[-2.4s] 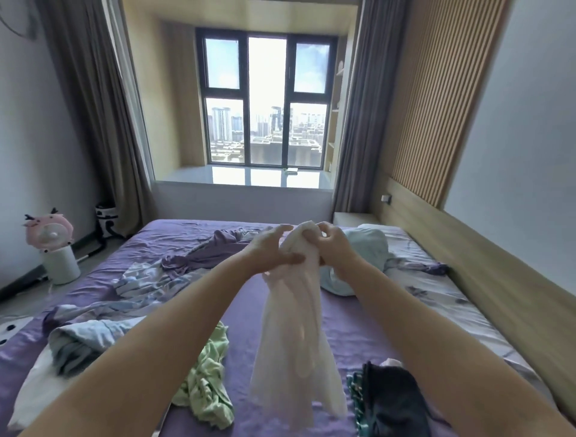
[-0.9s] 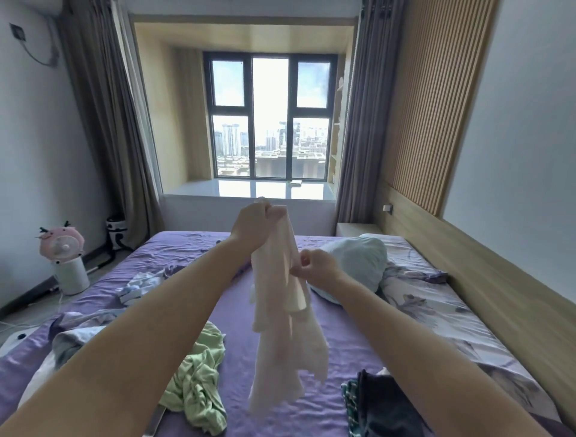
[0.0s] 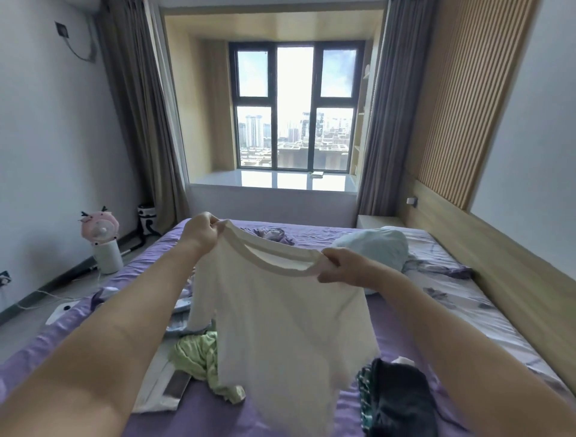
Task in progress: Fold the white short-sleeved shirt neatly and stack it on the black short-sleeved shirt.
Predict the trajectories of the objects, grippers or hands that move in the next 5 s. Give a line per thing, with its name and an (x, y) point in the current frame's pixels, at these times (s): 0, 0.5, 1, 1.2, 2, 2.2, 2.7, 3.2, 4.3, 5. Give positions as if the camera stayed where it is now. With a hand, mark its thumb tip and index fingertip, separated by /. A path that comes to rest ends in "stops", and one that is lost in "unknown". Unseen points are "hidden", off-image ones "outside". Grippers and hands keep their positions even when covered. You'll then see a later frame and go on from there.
white short-sleeved shirt: (284, 329) (237, 337) (211, 405) outside outside (257, 433) (271, 408) (274, 413) (280, 421) (281, 423)
left hand: (225, 219)/(218, 225) (187, 239)/(174, 246) (159, 277)/(143, 281) (165, 323)/(131, 324) (229, 369)/(228, 364) (239, 345)/(238, 346) (248, 343)/(253, 342) (248, 352)/(253, 350) (309, 373)/(323, 358) (317, 367)/(315, 362)
right hand: (317, 278)/(325, 271) (314, 265)/(321, 269) (323, 314)/(324, 304) (337, 362)/(321, 350) (319, 417)/(308, 399) (326, 389)/(317, 373) (324, 358)/(319, 353) (321, 368)/(318, 365) (319, 385)/(322, 363) (334, 385)/(335, 368)

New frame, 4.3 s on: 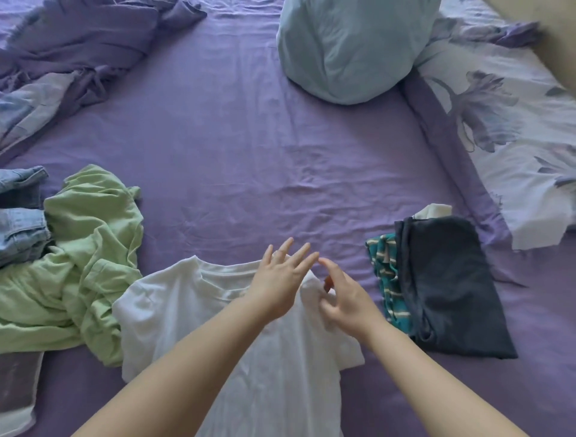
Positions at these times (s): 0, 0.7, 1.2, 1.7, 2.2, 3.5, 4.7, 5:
white short-sleeved shirt: (261, 383) (264, 385) (247, 383) (241, 397) (233, 385) (228, 384) (229, 405) (240, 400)
light green garment: (76, 266) (76, 266) (76, 266) (76, 266) (94, 257) (58, 248) stops
left hand: (295, 275)/(315, 246) (306, 261)/(300, 252) (307, 345)/(305, 306) (142, 313)/(147, 278) (132, 336)/(135, 280) (145, 333)/(145, 299) (86, 369)/(67, 352) (170, 427)/(186, 375)
right hand: (318, 296)/(316, 256) (344, 290)/(341, 259) (320, 369)/(320, 330) (216, 345)/(218, 318) (121, 343)/(143, 306) (153, 324)/(139, 318) (132, 387)/(128, 347) outside/(198, 399)

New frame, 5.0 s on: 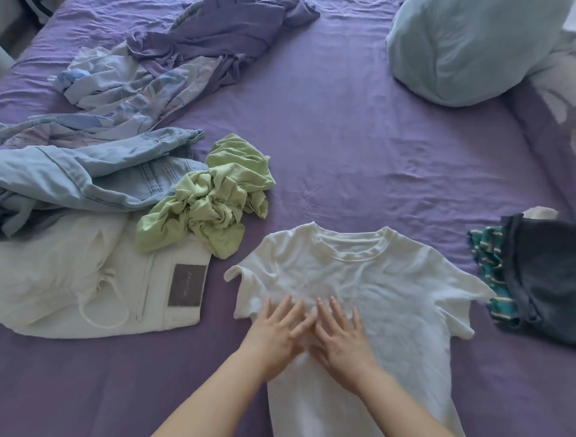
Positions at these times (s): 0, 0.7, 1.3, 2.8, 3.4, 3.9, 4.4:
white short-sleeved shirt: (358, 338) (348, 352) (376, 371) (402, 415) (397, 407) (394, 429) (390, 436)
left hand: (302, 346)/(313, 310) (451, 360)/(460, 354) (456, 341)/(463, 326) outside outside outside outside
right hand: (317, 373)/(316, 333) outside/(426, 412) outside outside outside outside outside

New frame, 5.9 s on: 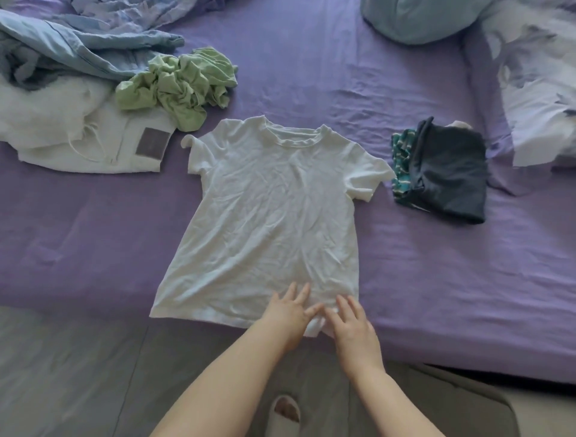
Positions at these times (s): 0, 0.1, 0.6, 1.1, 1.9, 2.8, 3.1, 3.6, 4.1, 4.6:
white short-sleeved shirt: (277, 221) (277, 220) (279, 218) (278, 219) (274, 193) (276, 188) (277, 191) (280, 185) (282, 197) (279, 203)
left hand: (294, 327)/(322, 297) (299, 327)/(323, 298) (300, 294)/(316, 272) (222, 211)/(240, 188) (198, 155)/(206, 128) (208, 181)/(212, 163) (213, 189)/(219, 185) (218, 156)/(223, 137) (245, 164)/(232, 141) (304, 189)/(313, 171)
right hand: (336, 336)/(323, 309) (335, 321)/(321, 297) (334, 302)/(325, 276) (276, 228)/(272, 209) (223, 173)/(215, 154) (187, 147)/(196, 136) (206, 143)/(197, 136) (240, 135)/(232, 133) (242, 160)/(235, 139) (327, 178)/(321, 167)

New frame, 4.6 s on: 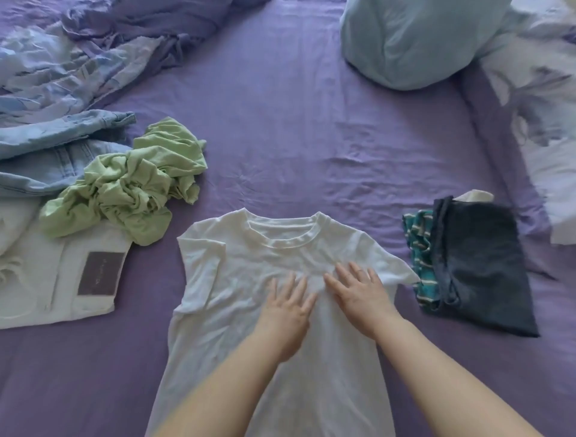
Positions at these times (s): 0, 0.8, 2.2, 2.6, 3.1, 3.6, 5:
white short-sleeved shirt: (277, 333) (280, 326) (278, 347) (278, 357) (272, 376) (269, 381) (280, 314)
left hand: (308, 313)/(315, 282) (361, 300)/(357, 300) (309, 379)/(304, 338) outside/(259, 435) outside outside (196, 293)/(212, 266)
right hand: (334, 288)/(324, 269) (362, 246)/(356, 229) (318, 339)/(317, 313) outside outside outside (346, 267)/(341, 267)

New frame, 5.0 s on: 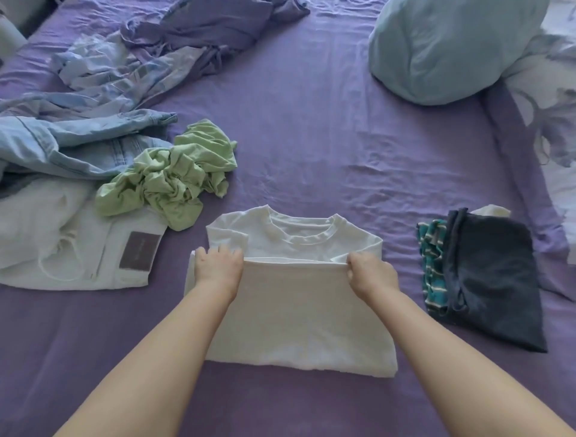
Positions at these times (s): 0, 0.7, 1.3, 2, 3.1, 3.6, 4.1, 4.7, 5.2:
white short-sleeved shirt: (292, 302) (294, 274) (289, 273) (282, 274) (257, 274) (251, 271) (241, 269) (241, 268) (245, 271)
left hand: (219, 275)/(235, 253) (244, 227)/(229, 214) (289, 261)/(285, 235) (373, 308)/(383, 295) (254, 300)/(249, 295) (224, 289)/(226, 287) (196, 287)/(190, 277) (221, 274)/(205, 282) (205, 288)/(191, 262)
right hand: (357, 266)/(352, 266) (370, 230)/(359, 218) (305, 248)/(310, 237) (361, 237)/(352, 220) (268, 238)/(241, 220) (250, 220)/(240, 216) (211, 226)/(198, 203) (272, 232)/(260, 208) (260, 229)/(244, 200)

